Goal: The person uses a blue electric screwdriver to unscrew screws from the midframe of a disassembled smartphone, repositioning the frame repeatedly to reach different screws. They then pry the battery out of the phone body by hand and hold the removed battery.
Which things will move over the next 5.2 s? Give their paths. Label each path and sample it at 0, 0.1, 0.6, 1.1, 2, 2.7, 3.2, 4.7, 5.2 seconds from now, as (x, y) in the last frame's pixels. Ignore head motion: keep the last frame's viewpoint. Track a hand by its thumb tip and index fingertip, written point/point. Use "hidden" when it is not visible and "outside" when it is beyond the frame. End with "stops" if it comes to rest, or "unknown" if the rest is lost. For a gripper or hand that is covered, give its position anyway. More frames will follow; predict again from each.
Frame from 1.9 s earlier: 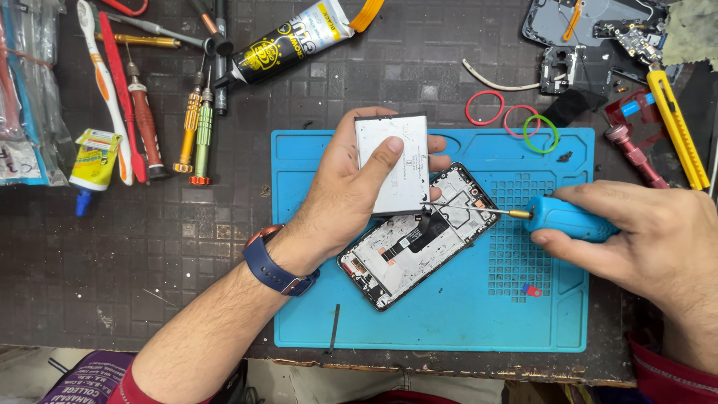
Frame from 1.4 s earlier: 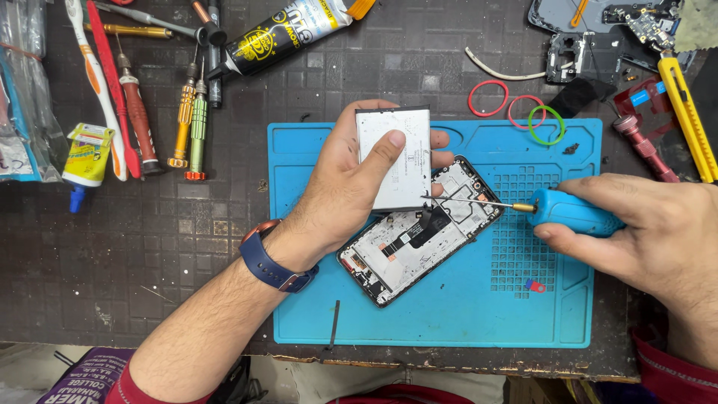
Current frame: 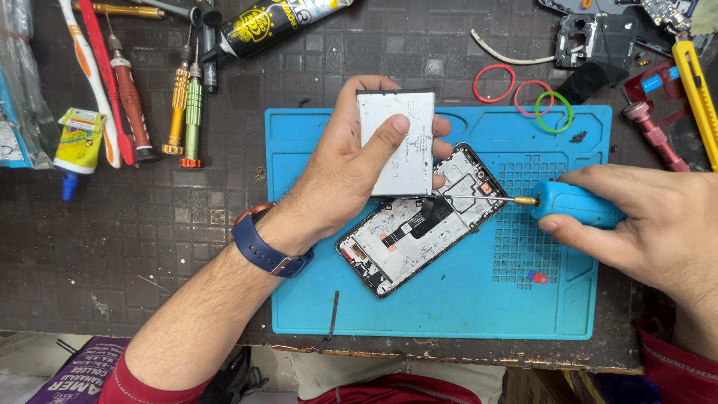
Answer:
silver phone battery: (397, 144) (398, 143) (405, 156) (403, 152) (407, 155) (420, 168) (414, 160) (422, 158) (426, 167)
blue electric screwdriver: (568, 204) (567, 203) (571, 194) (573, 192) (575, 189) (565, 183) (548, 215) (517, 216) (517, 213)
left hand: (402, 118)/(403, 94) (404, 121)/(402, 95) (416, 134)/(415, 101) (413, 172)/(413, 98) (396, 160)/(421, 100) (406, 166)/(428, 135) (399, 142)/(437, 104) (406, 113)/(442, 105) (413, 126)/(446, 115)
right hand: (545, 220)/(569, 180) (545, 219)/(569, 181) (547, 208)/(574, 171) (547, 207)/(572, 172) (543, 201)/(572, 168) (535, 193)/(571, 163) (518, 220)/(557, 183) (495, 236)/(525, 191) (497, 231)/(527, 189)

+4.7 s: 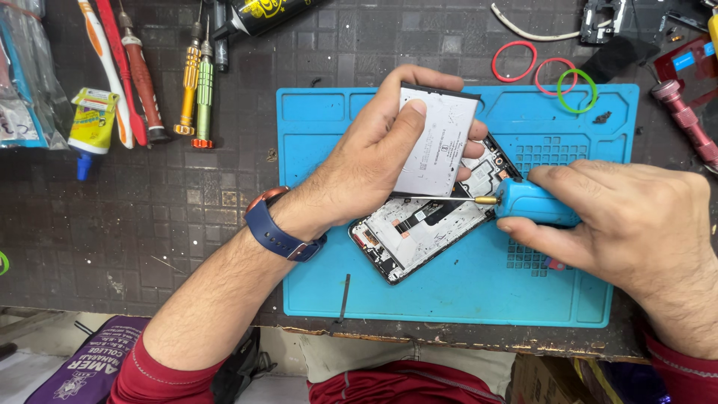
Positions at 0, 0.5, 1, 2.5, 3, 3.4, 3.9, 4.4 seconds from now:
silver phone battery: (434, 141) (438, 151) (438, 151) (471, 157) (502, 237) (457, 253) (433, 215) (431, 218)
blue electric screwdriver: (531, 203) (531, 199) (545, 187) (651, 227) (672, 228) (570, 207) (615, 213) (607, 213)
left hand: (418, 95)/(456, 86) (425, 109)/(460, 98) (423, 105)/(459, 96) (402, 152)/(408, 117) (487, 268)/(484, 209) (473, 212)/(491, 194) (453, 172)/(470, 165) (453, 171)/(472, 166)
right hand: (507, 223)/(540, 177) (509, 218)/(542, 175) (515, 202)/(555, 162) (554, 267)/(584, 234) (555, 235)/(603, 228) (542, 236)/(563, 206) (577, 235)/(602, 223) (566, 231)/(600, 226)

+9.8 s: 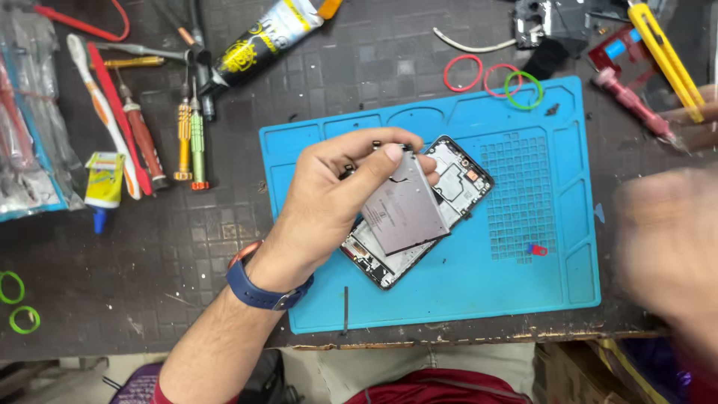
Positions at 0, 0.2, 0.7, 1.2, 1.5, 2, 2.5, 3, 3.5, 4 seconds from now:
silver phone battery: (402, 206) (403, 193) (443, 171) (425, 180) (404, 195) (429, 206) (430, 205) (420, 228) (438, 252) (447, 246)
left hand: (399, 150)/(423, 141) (392, 141)/(416, 127) (405, 160)/(420, 110) (434, 171)/(464, 150) (423, 174)/(452, 170) (451, 208)/(464, 197) (450, 207)/(462, 191) (436, 222)/(465, 211) (440, 280)/(431, 205) (443, 251)/(436, 206)
right hand: (562, 200)/(633, 141) (441, 197)/(477, 136) (482, 175)/(474, 172) (473, 182)/(470, 176) (490, 167)/(512, 141) (469, 182)/(485, 164) (483, 176)/(493, 169) (551, 124)/(573, 111) (464, 241)/(492, 195) (490, 301)/(493, 211)

